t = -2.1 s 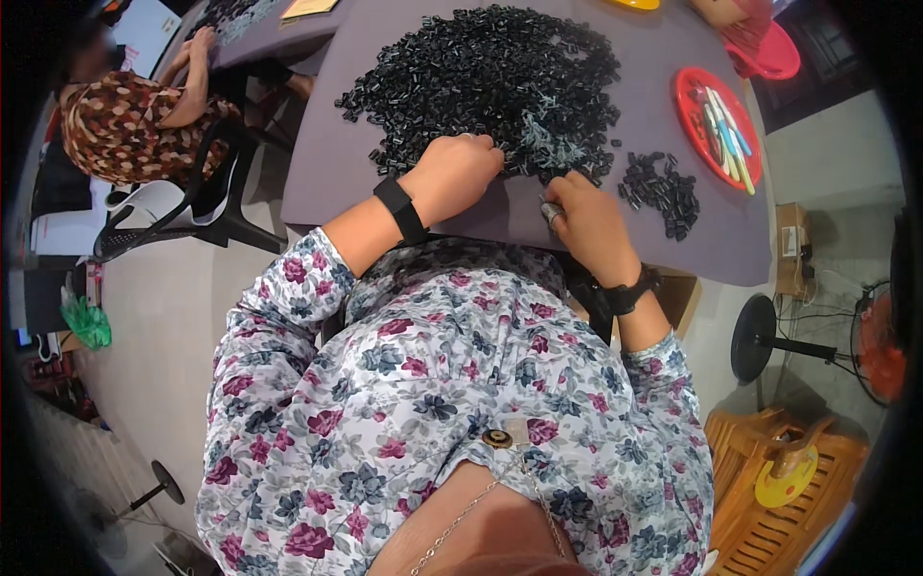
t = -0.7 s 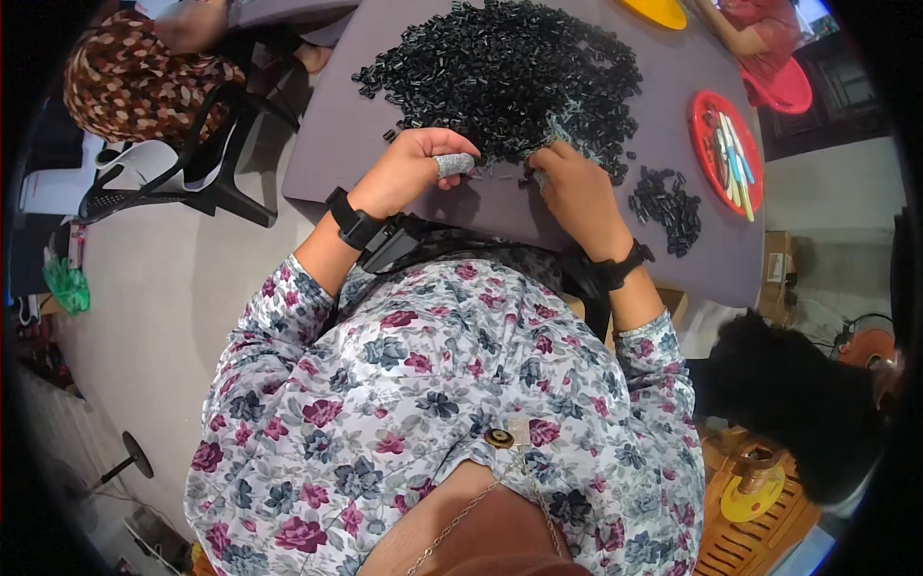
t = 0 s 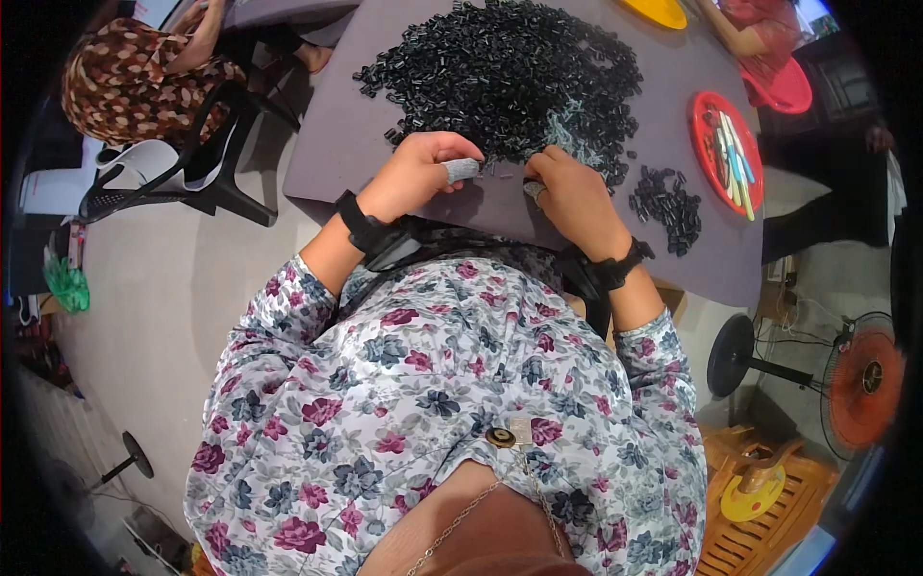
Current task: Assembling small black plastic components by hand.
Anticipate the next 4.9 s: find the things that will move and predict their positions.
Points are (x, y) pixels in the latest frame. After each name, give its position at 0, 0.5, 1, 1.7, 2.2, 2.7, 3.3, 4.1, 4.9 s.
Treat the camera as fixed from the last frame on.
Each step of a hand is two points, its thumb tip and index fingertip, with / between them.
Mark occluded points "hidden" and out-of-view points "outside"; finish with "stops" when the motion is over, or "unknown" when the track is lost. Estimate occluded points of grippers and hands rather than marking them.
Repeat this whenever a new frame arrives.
small black plastic clip: (482, 163) (537, 156) (498, 155) (502, 169) (508, 169) (508, 164) (514, 167) (513, 167) (500, 162)
left hand: (467, 167)/(482, 159) (521, 162)/(533, 154) (484, 158)/(495, 151) (486, 169)/(499, 164) (491, 170)/(506, 166) (487, 173)/(506, 170) (498, 171)/(512, 169) (501, 173)/(514, 167) (486, 164)/(496, 161)
right hand: (550, 188)/(534, 171) (550, 176)/(545, 158) (537, 177)/(527, 162) (516, 187)/(516, 169) (528, 186)/(517, 169) (520, 187)/(517, 157) (524, 184)/(518, 153) (530, 179)/(521, 152) (536, 187)/(530, 173)

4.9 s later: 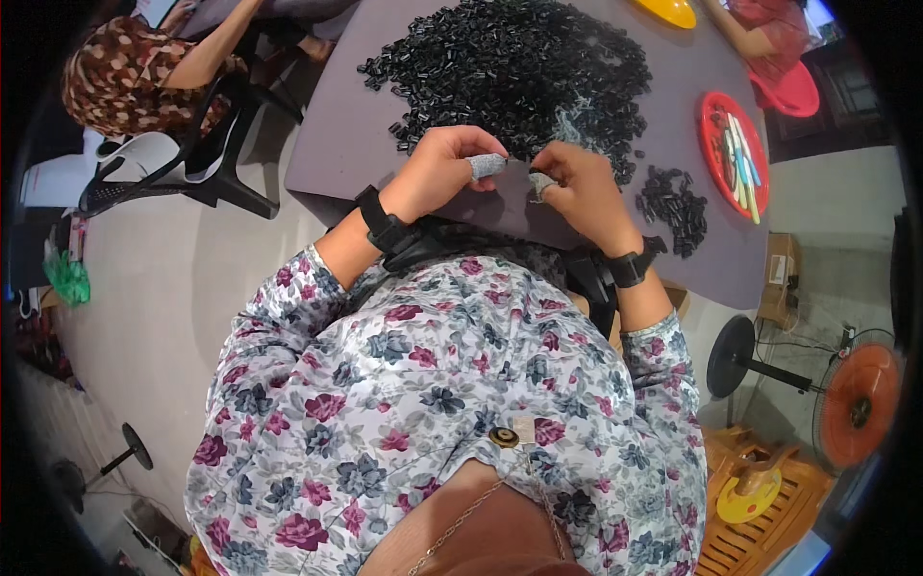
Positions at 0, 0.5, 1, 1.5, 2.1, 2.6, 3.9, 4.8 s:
small black plastic clip: (509, 158) (519, 167) (522, 166) (527, 158) (526, 171) hidden hidden hidden
left hand: (495, 160)/(504, 157) (501, 171)/(512, 168) (506, 166)/(517, 164) (510, 159)/(520, 156) (512, 169)/(529, 155) (507, 176)/(527, 161) (528, 173)/(547, 146) (480, 145)/(509, 133)
right hand: (544, 185)/(538, 170) (546, 185)/(531, 168) (540, 170)/(533, 158) (549, 163)/(539, 154) (541, 192)/(516, 165) (527, 194)/(521, 166) (585, 195)/(593, 178) (579, 209)/(584, 198)

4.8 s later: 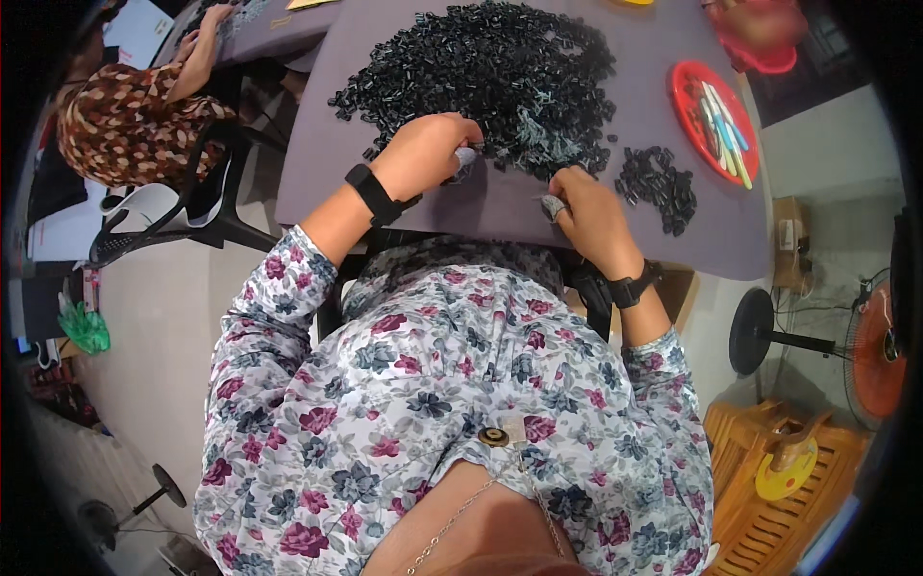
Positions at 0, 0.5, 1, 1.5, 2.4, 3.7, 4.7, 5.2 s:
small black plastic clip: hidden hidden hidden hidden (508, 145) (461, 106) (475, 139) (472, 147)
left hand: (452, 156)/(478, 140) (474, 169)/(501, 158) (485, 173)/(489, 168) (465, 180)/(477, 170) (488, 144)/(501, 139) (436, 102)/(453, 99) (461, 137)/(469, 136) (457, 141)/(463, 139)
right hand: (558, 202)/(561, 190) (561, 205)/(562, 192) (560, 202)/(556, 191) (561, 203)/(557, 191) (527, 156)/(516, 133) (507, 130)/(509, 108) (504, 144)/(491, 133) (490, 159)/(477, 144)

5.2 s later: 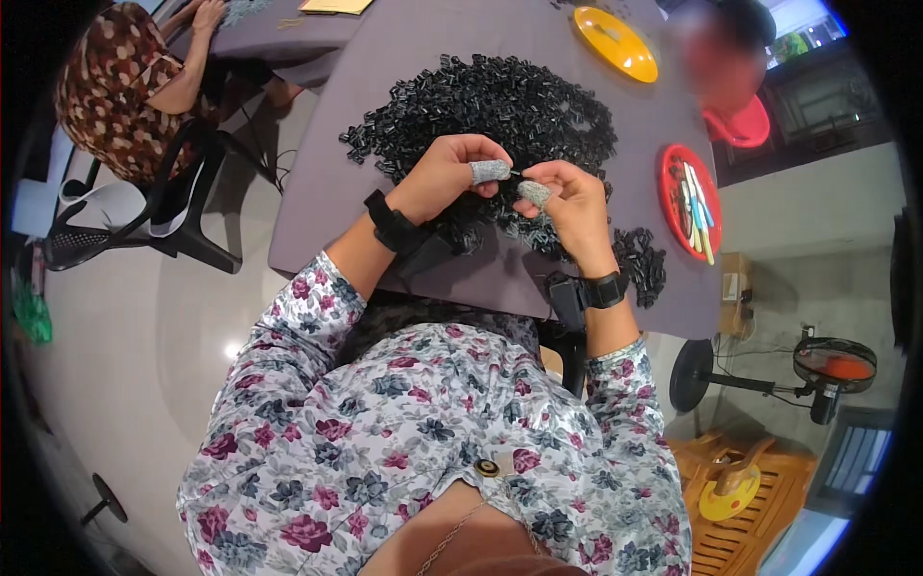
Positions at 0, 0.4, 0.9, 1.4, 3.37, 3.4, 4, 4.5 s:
small black plastic clip: hidden hidden hidden hidden hidden hidden (499, 156) (473, 142)
left hand: (502, 167)/(508, 165) (499, 163)/(506, 161) (494, 168)/(504, 160) (481, 176)/(496, 155) (462, 132)/(477, 123) (464, 135)/(479, 125) (481, 151)/(494, 144) (463, 147)/(477, 135)
right hand: (530, 188)/(519, 169) (532, 177)/(523, 162) (511, 190)/(501, 166) (492, 203)/(484, 175) (588, 205)/(591, 192) (584, 203)/(587, 190) (509, 171)/(504, 155) (493, 213)/(488, 209)

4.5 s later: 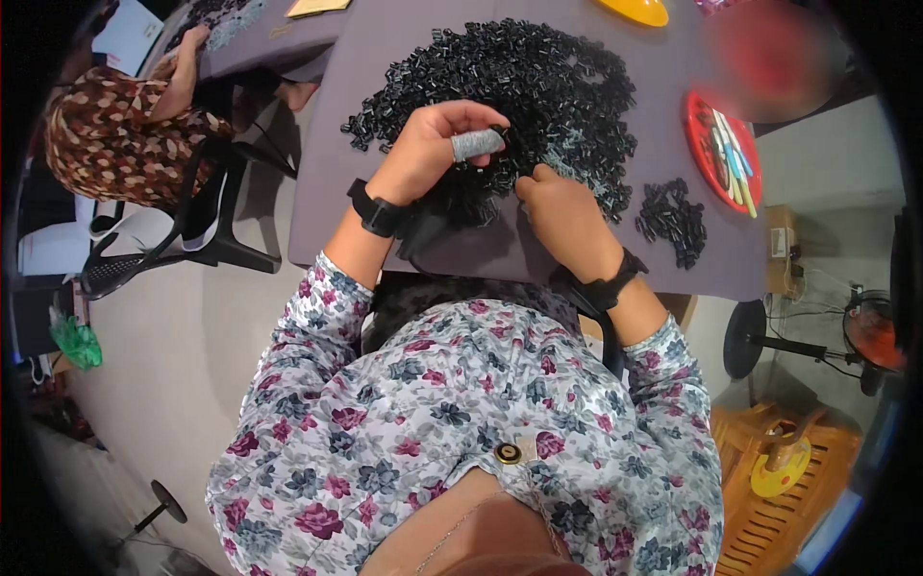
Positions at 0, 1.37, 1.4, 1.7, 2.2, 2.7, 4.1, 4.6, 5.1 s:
left hand: (491, 137)/(503, 124) (471, 158)/(496, 150) (470, 157)/(494, 149) (469, 154)/(490, 146) (475, 151)/(497, 143) (481, 158)/(496, 151) (485, 181)/(515, 168) stops
right hand: (535, 202)/(530, 199) (554, 172)/(546, 165) (552, 168)/(546, 163) (554, 169)/(551, 159) (553, 174)/(552, 160) (585, 175)/(575, 154) (594, 152)/(572, 112) (620, 149)/(610, 112) (579, 165)/(563, 121)

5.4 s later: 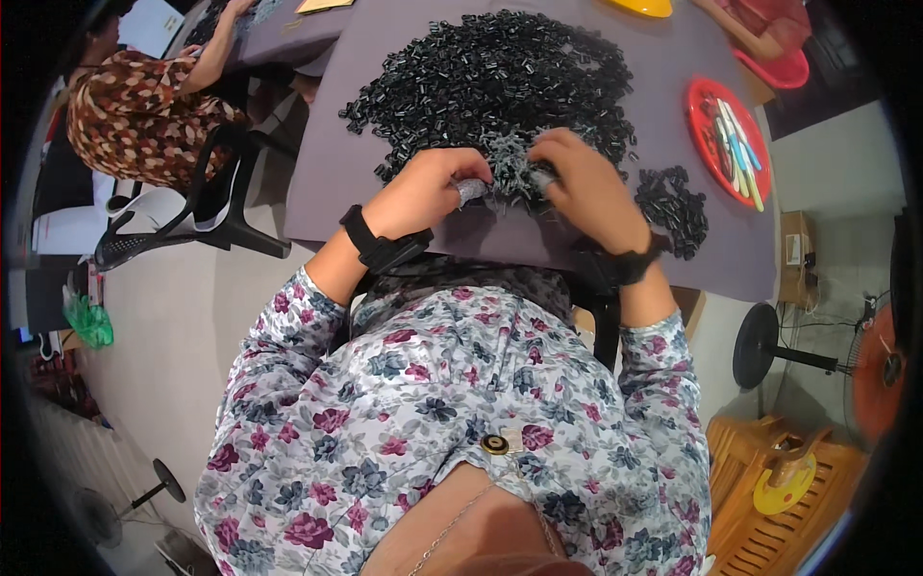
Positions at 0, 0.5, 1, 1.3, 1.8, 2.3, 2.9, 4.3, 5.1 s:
small black plastic clip: hidden (466, 188) (479, 199) (489, 197) (491, 203) (493, 213) (467, 179) (458, 174) (482, 199)
left hand: (455, 189)/(485, 179) (451, 188)/(463, 182) (465, 195)/(478, 194) (472, 198)/(484, 193) (474, 209)/(489, 197) (474, 215)/(488, 206) (450, 180)/(462, 172) (443, 173)/(453, 165) (462, 199)/(477, 191)
right hand: (549, 177)/(535, 148) (574, 216)/(572, 202) (560, 230)/(560, 216) (520, 213)/(509, 196) (508, 215)/(499, 191) (504, 217)/(496, 197) (519, 139)/(507, 121) (547, 179)/(541, 166) (506, 204)/(491, 190)

